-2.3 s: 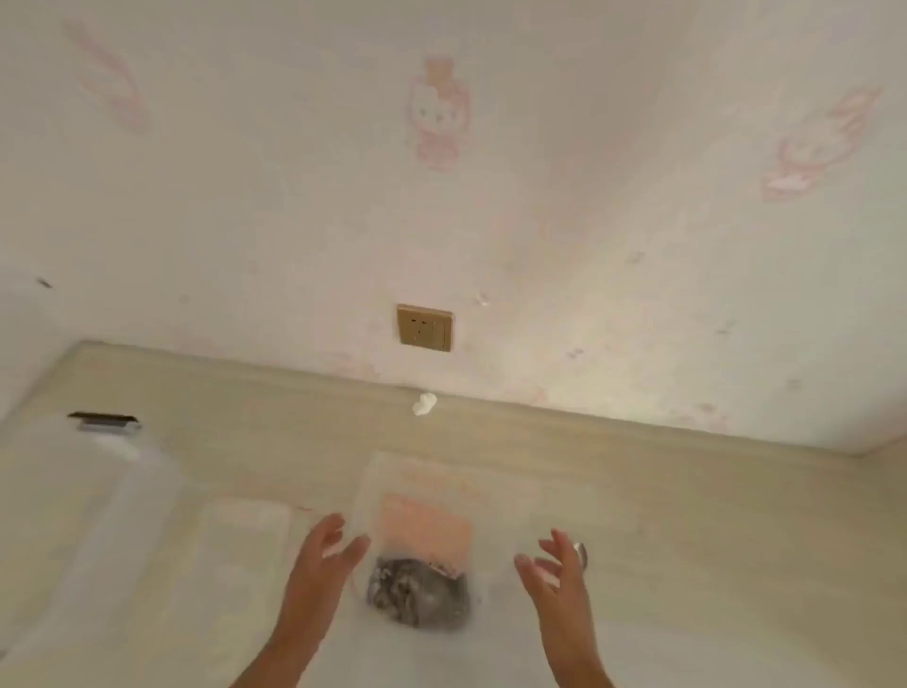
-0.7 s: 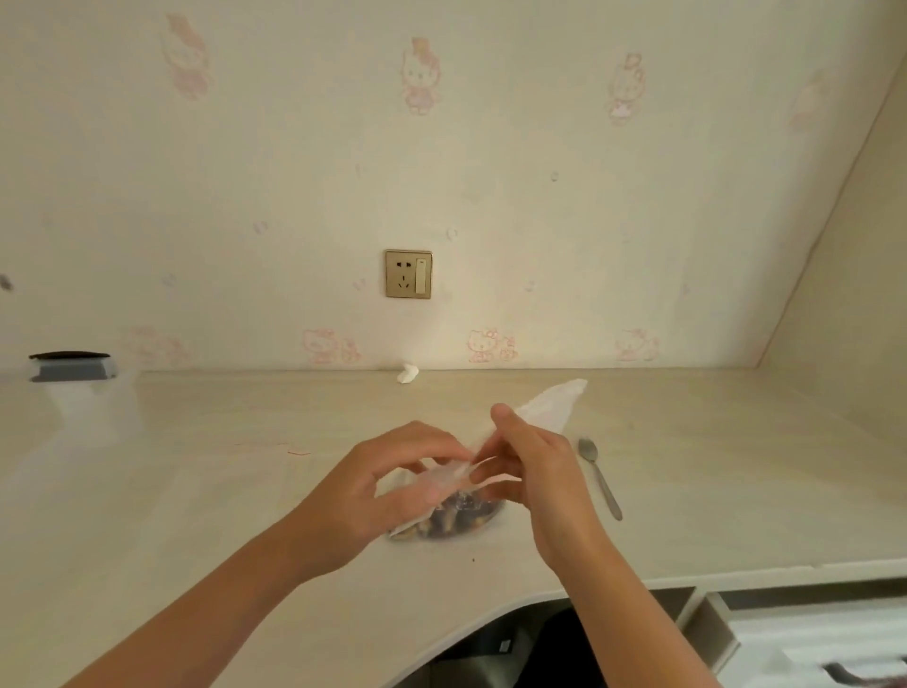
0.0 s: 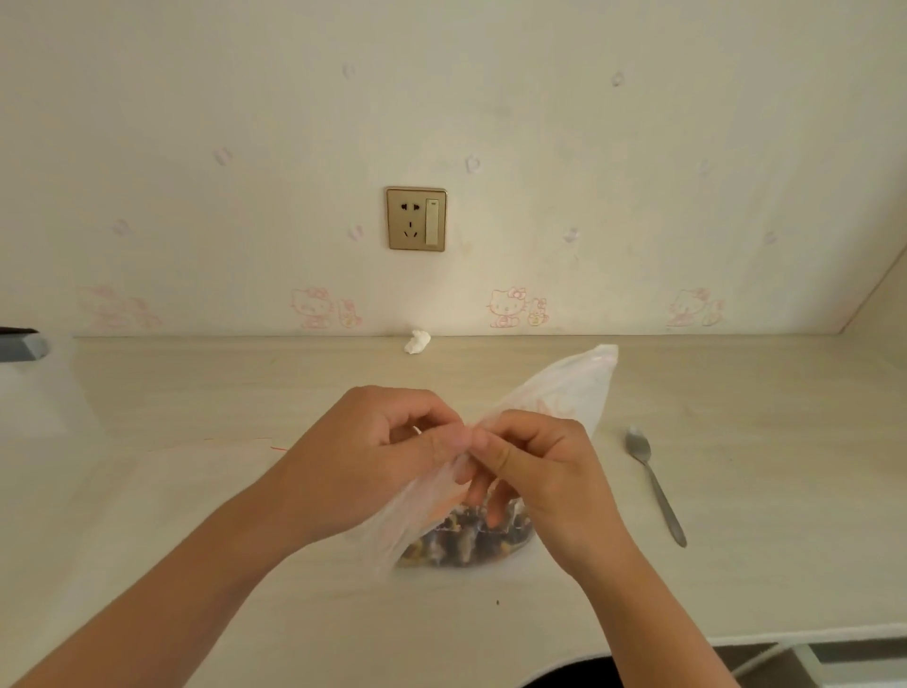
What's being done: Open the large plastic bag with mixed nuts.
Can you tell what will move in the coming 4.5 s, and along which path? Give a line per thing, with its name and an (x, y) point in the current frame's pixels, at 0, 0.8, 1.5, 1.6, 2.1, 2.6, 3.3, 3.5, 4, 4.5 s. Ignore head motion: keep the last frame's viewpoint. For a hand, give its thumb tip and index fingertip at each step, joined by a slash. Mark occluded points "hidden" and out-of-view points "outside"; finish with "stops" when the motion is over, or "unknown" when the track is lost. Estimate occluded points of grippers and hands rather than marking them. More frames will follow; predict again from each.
large plastic bag of mixed nuts: (461, 518) (477, 493) (464, 394) (463, 373) (448, 388) (458, 376) (429, 430) (433, 440) (427, 436) (426, 422)
left hand: (472, 429)/(470, 447) (452, 419)/(448, 465) (373, 264)/(368, 280) (365, 242)/(368, 247) (438, 324)/(415, 334) (444, 263)/(410, 255) (350, 428)/(355, 413) (349, 417)/(370, 413) (347, 389)/(373, 396) (326, 333)/(352, 349)
right hand: (472, 432)/(458, 454) (487, 426)/(468, 448) (594, 301)/(602, 337) (606, 295)/(609, 316) (522, 343)/(543, 365) (512, 310)/(523, 269) (520, 379)/(513, 370) (536, 407)/(522, 389) (548, 411)/(553, 419) (555, 338)/(570, 367)

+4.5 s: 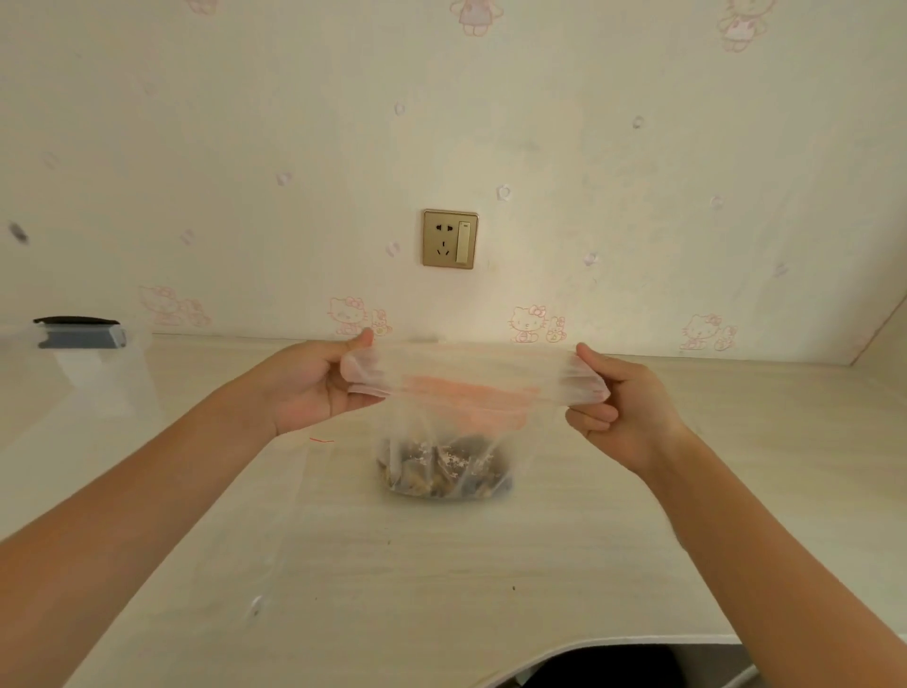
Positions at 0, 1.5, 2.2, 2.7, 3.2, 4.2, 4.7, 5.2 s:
large plastic bag of mixed nuts: (456, 420) (442, 433) (452, 436) (440, 451) (467, 420) (470, 467) (470, 423) (473, 419)
left hand: (372, 337)/(392, 353) (348, 362)/(334, 352) (386, 399)/(401, 396) (350, 401)/(380, 388) (379, 367)/(392, 366) (432, 464)/(443, 442) (451, 442)/(446, 403) (460, 422)/(467, 406)
right hand: (574, 352)/(587, 377) (567, 413)/(569, 412) (529, 427)/(548, 429) (527, 421)/(516, 410) (554, 382)/(572, 385) (479, 471)/(481, 435) (479, 446)/(480, 390) (491, 421)/(489, 403)

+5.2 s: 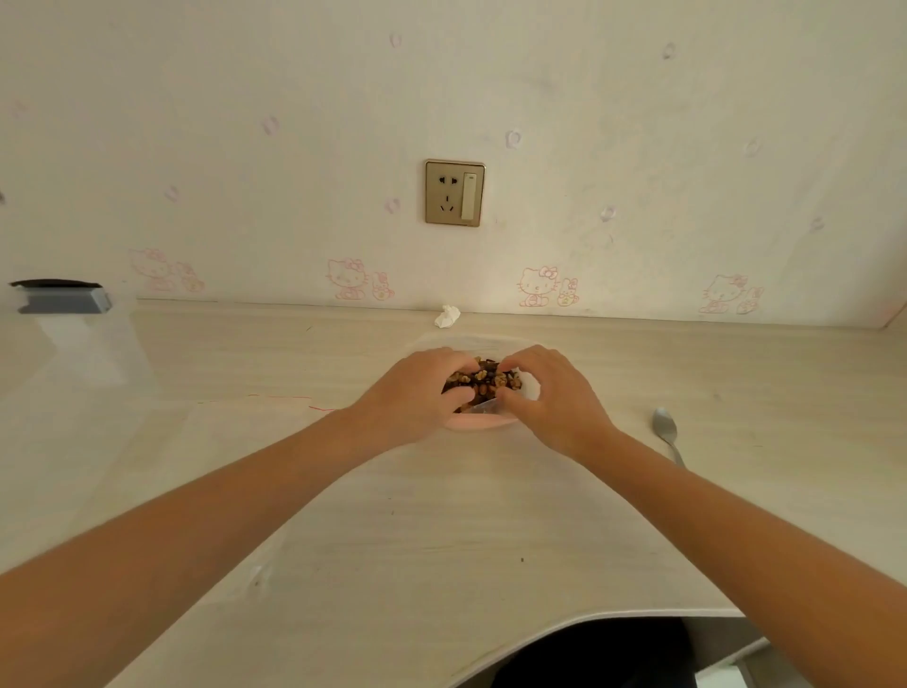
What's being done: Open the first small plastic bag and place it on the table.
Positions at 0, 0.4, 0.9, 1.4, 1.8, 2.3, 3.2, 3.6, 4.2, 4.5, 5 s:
small clear zip bag: (255, 532) (255, 532) (234, 509) (463, 433) (479, 495) (471, 471) (474, 445) (461, 452) (445, 468) (475, 461) (478, 466)
left hand: (468, 389)/(475, 372) (304, 517)/(285, 483) (246, 472)/(252, 481) (425, 480)/(438, 490) (486, 471)/(484, 487) (420, 433)/(423, 437) (438, 425)/(446, 418) (414, 428)/(407, 453) (419, 422)/(403, 456) (457, 476)/(434, 456) (456, 454)/(435, 430)
right hand: (501, 388)/(499, 369) (442, 491)/(439, 493) (453, 488)/(445, 494) (521, 394)/(490, 434) (476, 467)/(492, 488) (521, 467)/(530, 453) (516, 420)/(528, 448) (518, 446)/(503, 454) (490, 503)/(506, 506) (519, 455)/(532, 458) (516, 461)/(521, 445)

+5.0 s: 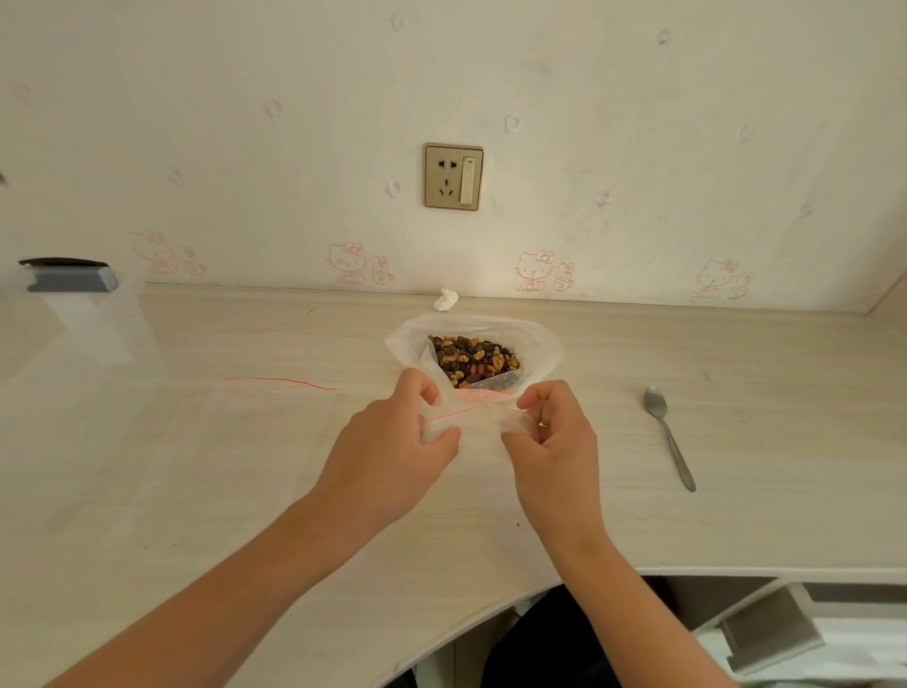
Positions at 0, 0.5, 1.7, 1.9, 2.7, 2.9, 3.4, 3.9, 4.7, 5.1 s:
small clear zip bag: (476, 426) (459, 409) (463, 425) (475, 410) (468, 429) (470, 444) (475, 471) stops
left hand: (454, 424)/(434, 401) (411, 382)/(406, 386) (406, 393)/(409, 411) (425, 386)/(420, 404) (451, 414)/(473, 423) (459, 422)/(475, 442) (457, 445)/(436, 468) (454, 471)/(441, 467) (462, 459)/(443, 463) (461, 478)/(454, 468)
right hand: (511, 430)/(516, 414) (502, 428)/(516, 422) (517, 426)/(504, 423) (527, 417)/(517, 393) (489, 411)/(465, 422) (480, 465)/(450, 440) (501, 471)/(467, 473) (504, 480)/(465, 476) (488, 490)/(459, 483) (487, 485)/(480, 463)

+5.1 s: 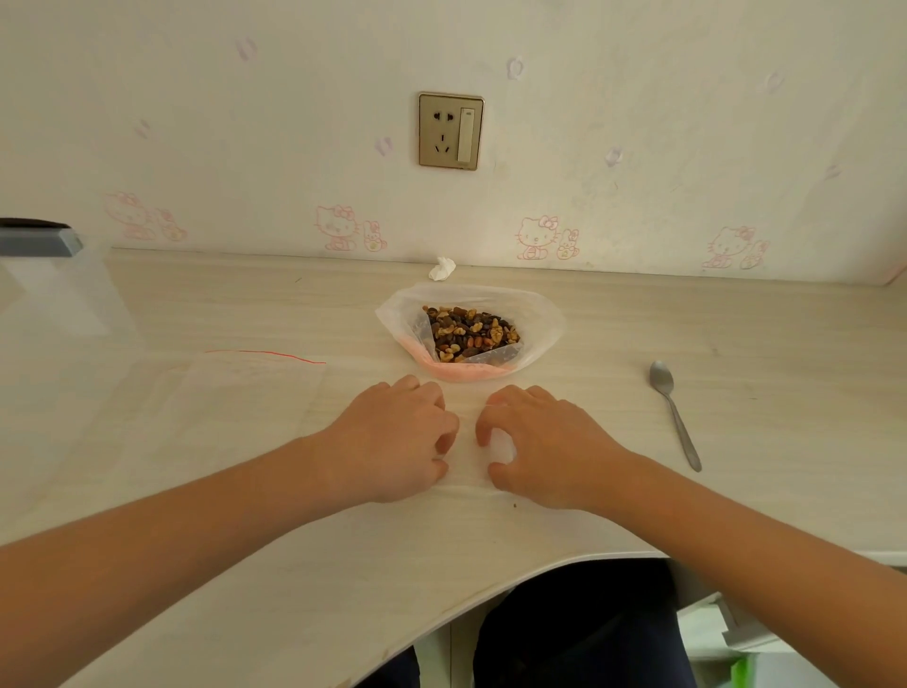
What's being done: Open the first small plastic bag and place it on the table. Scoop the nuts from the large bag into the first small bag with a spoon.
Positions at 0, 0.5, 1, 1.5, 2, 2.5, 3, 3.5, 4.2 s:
metal spoon: (676, 414) (676, 414) (676, 414) (672, 418) (613, 390) (495, 285) (502, 283) (504, 285) (494, 295)
left hand: (455, 457)/(448, 446) (448, 470)/(439, 450) (435, 389)/(428, 404) (412, 314)/(395, 336) (402, 330)/(409, 344) (413, 325)/(402, 339) (411, 329)/(420, 330) (414, 323)/(420, 332) (414, 321)/(420, 328)
right hand: (482, 464)/(476, 441) (475, 476)/(474, 451) (577, 405)/(572, 399) (662, 432)/(669, 441) (629, 407)/(620, 405) (523, 313)/(497, 314) (528, 299)/(521, 309) (538, 296)/(522, 310) (534, 309)/(520, 312)

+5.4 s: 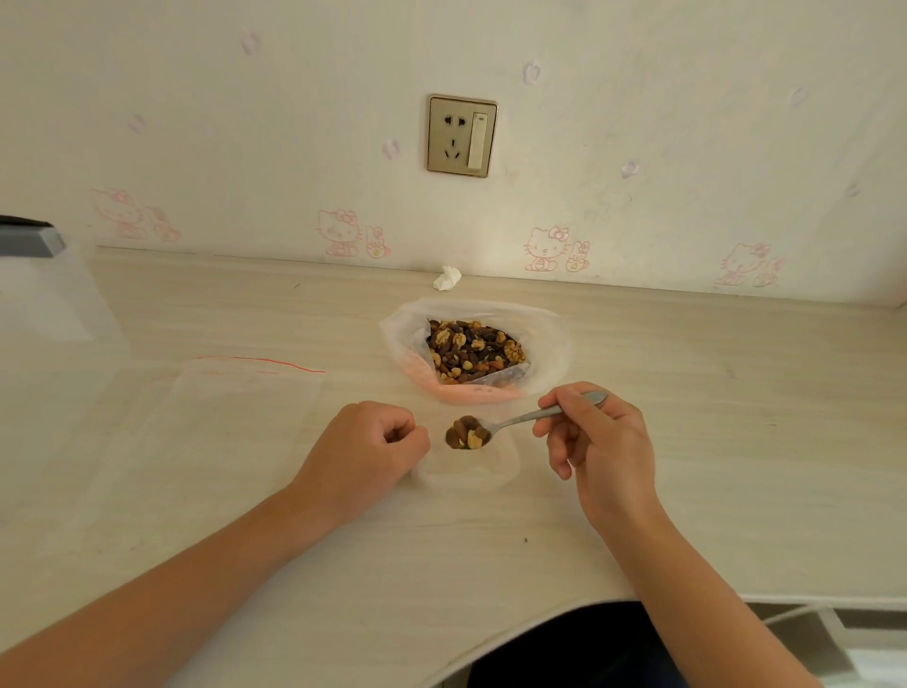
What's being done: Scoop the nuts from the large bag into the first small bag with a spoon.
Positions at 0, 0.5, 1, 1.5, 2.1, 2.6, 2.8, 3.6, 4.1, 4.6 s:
small clear zip bag: (466, 457) (469, 441) stops
metal spoon: (522, 418) (501, 373) (542, 325) (537, 342) (503, 349) (514, 344) (509, 357) (509, 385) (517, 340) (516, 339)
left hand: (425, 431)/(398, 462) (426, 414)/(402, 447) (426, 324)/(411, 385) (427, 367)/(419, 400) (431, 357)/(435, 387) (441, 369)/(387, 425) (450, 423)/(402, 466) (427, 420)/(404, 457) (436, 345)/(409, 374) (422, 354)/(404, 380)
right hand: (561, 389)/(541, 406) (521, 324)/(511, 354) (575, 296)/(561, 313) (553, 317)/(541, 336) (528, 332)/(517, 340) (546, 327)/(534, 335) (542, 333)/(529, 345) (531, 347)/(520, 367) (557, 310)/(532, 330) (552, 313)/(527, 329)

